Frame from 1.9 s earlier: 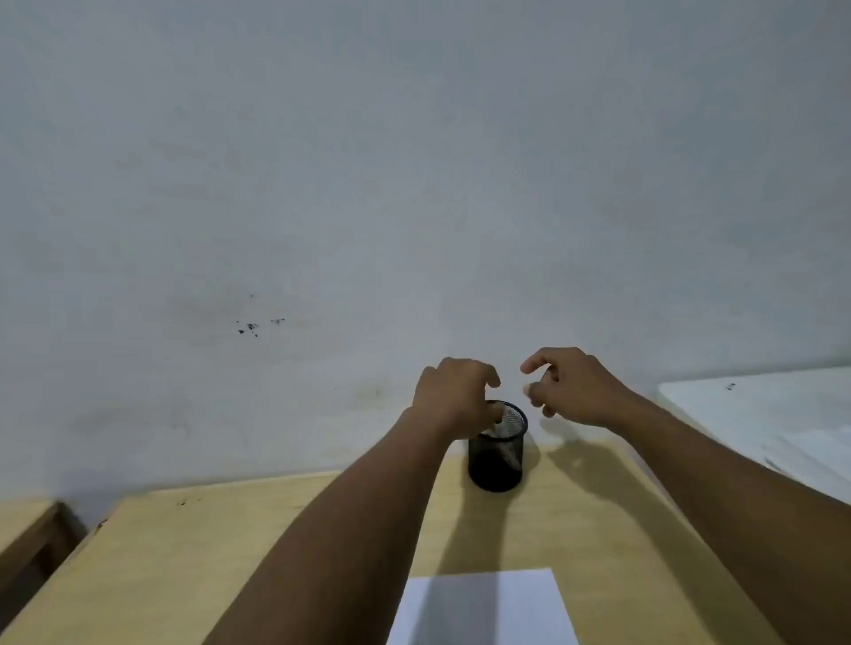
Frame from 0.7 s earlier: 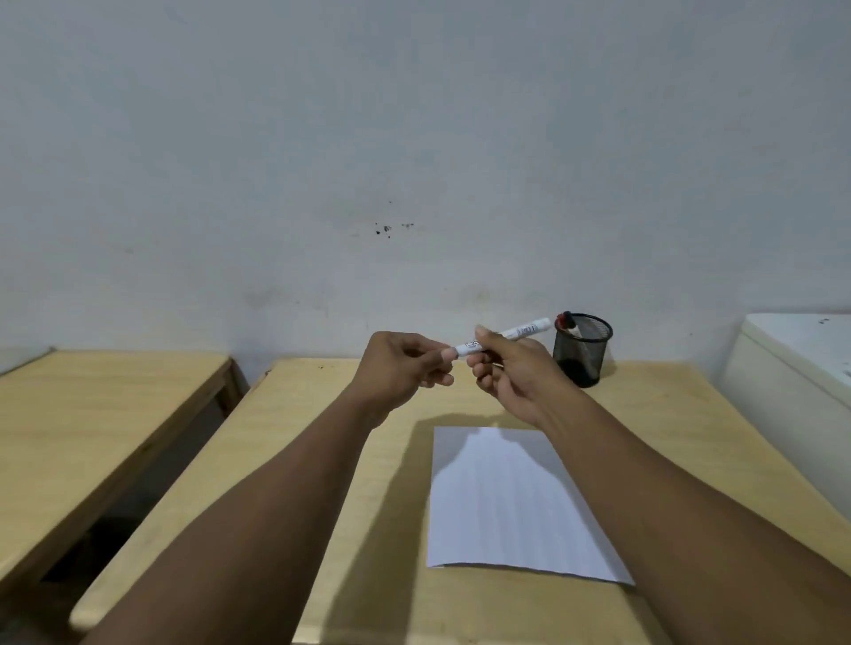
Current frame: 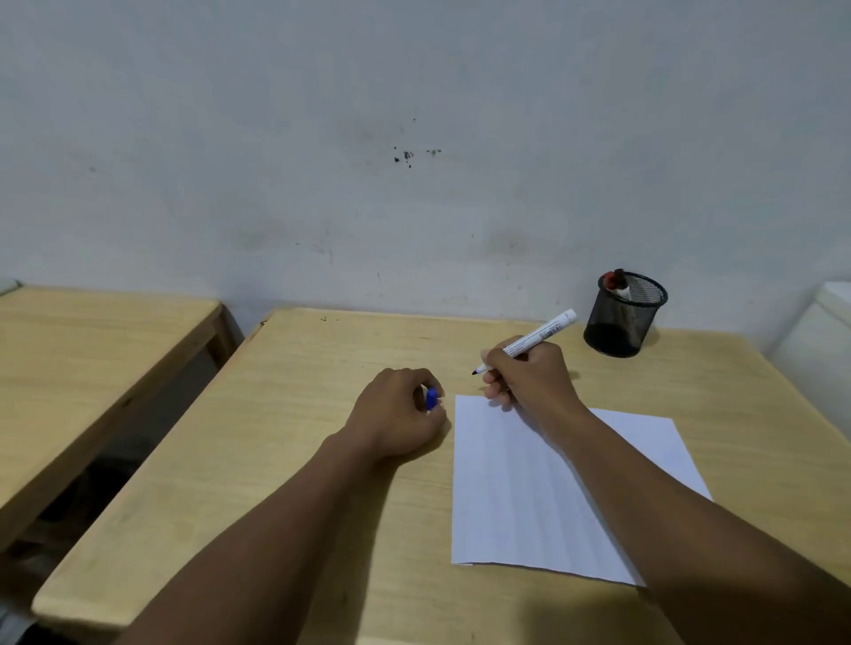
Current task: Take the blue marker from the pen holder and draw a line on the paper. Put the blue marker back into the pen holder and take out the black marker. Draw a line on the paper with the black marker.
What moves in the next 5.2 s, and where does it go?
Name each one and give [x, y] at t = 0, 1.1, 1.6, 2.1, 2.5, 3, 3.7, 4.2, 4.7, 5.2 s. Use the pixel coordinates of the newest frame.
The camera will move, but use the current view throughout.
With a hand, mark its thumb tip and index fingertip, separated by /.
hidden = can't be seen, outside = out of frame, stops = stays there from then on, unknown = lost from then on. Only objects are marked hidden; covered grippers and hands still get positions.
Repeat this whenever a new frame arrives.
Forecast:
blue marker: [528, 342] [524, 356] [576, 299] [618, 288] [621, 274] [622, 303] stops
black marker: [625, 297] [625, 297] hidden hidden hidden hidden [586, 269] [537, 327] [512, 370] [511, 372]
blue marker cap: [432, 398] [431, 400] [475, 309] [555, 293] [589, 288] [622, 284] stops
left hand: [439, 407]/[440, 399] [469, 424]/[443, 383] [472, 307]/[474, 314] [553, 286]/[552, 299] [600, 247]/[586, 260] [628, 282]/[620, 260] [574, 250]/[562, 257] [434, 394]/[437, 394] [458, 420]/[443, 391] [470, 429]/[444, 381]
right hand: [484, 356]/[487, 363] [479, 366]/[482, 374] [550, 298]/[541, 305] [583, 281]/[582, 295] [652, 255]/[651, 303] [674, 280]/[674, 293] [583, 243]/[567, 274] [496, 338]/[498, 341] [471, 387]/[476, 389] [472, 390]/[476, 393]

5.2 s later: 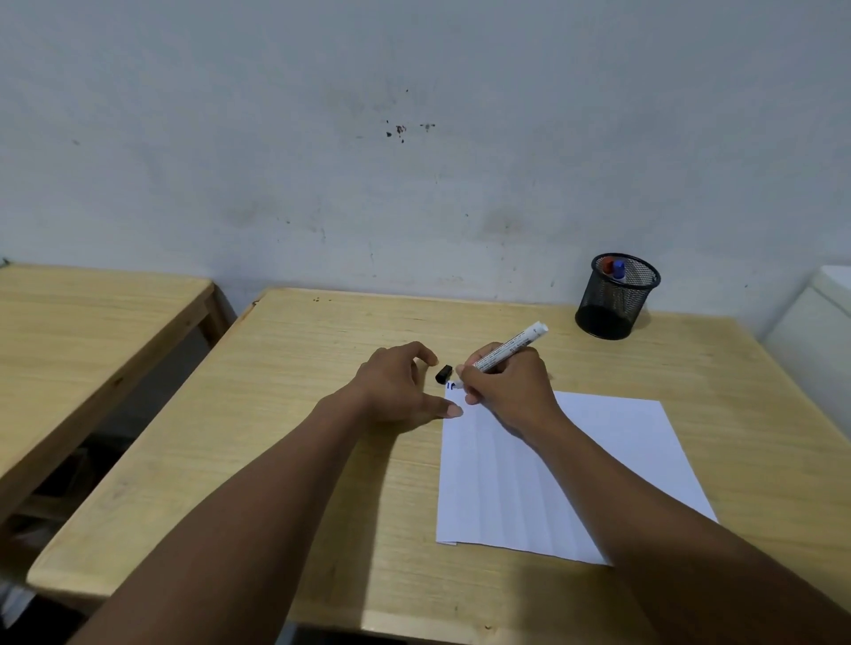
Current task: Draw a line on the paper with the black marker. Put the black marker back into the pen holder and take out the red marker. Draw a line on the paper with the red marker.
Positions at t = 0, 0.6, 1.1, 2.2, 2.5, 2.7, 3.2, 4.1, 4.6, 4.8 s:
black marker: [503, 354] [595, 290] [590, 279] [596, 260] [621, 246] [622, 286] stops
red marker: [609, 285] [609, 285] [609, 285] [609, 285] [609, 285] [610, 277] [613, 257] [566, 294] [507, 346] [506, 351]
black marker cap: [444, 374] [487, 320] [528, 268] [569, 243] [603, 259] [623, 268] stops
red marker cap: [608, 266] [608, 266] [608, 266] [608, 266] [608, 266] [608, 266] [536, 280] [388, 308] [422, 376] [423, 378]
left hand: [461, 409]/[436, 362] [446, 354]/[442, 356] [524, 264]/[520, 265] [566, 241]/[568, 247] [612, 210]/[607, 212] [623, 262]/[627, 245] [605, 239]/[600, 242] [385, 303]/[391, 314] [434, 387]/[433, 375] [460, 412]/[434, 370]
right hand: [463, 371]/[467, 374] [571, 286]/[560, 297] [572, 269]/[556, 281] [619, 236]/[610, 290] [675, 254]/[680, 275] [653, 271]/[660, 285] [631, 284]/[636, 296] [543, 292]/[551, 301] [484, 353]/[474, 366] [477, 357]/[475, 365]

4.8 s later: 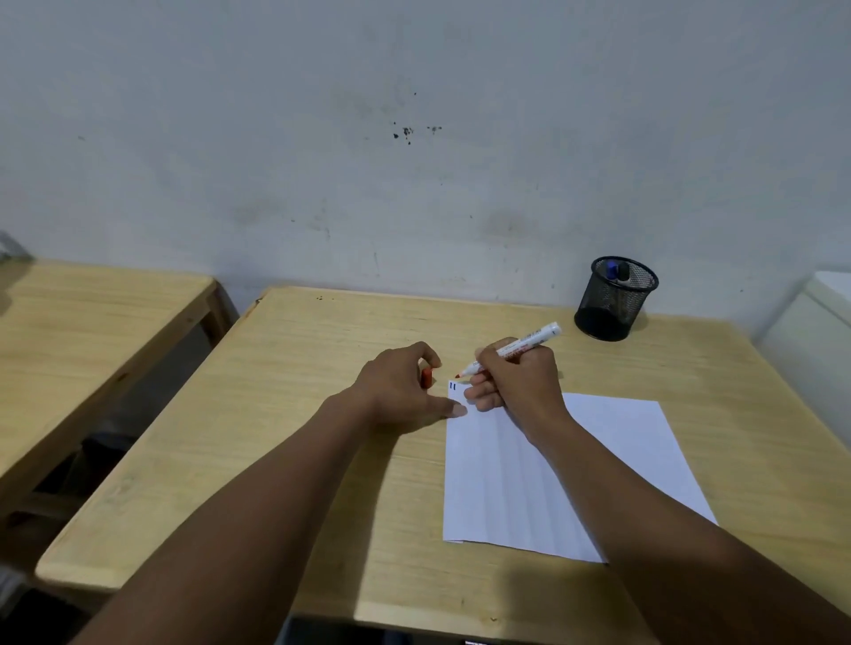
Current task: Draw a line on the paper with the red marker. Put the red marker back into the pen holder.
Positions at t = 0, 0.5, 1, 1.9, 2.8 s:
red marker: [509, 351] [507, 354] [537, 338] [621, 262] [634, 280]
left hand: [464, 410]/[438, 369] [466, 411]/[439, 367] [441, 392]/[436, 382] [557, 257]/[550, 271] [638, 251]/[621, 241]
right hand: [480, 356]/[479, 365] [471, 364]/[477, 371] [499, 336]/[499, 349] [579, 258]/[577, 262] [659, 268]/[663, 286]

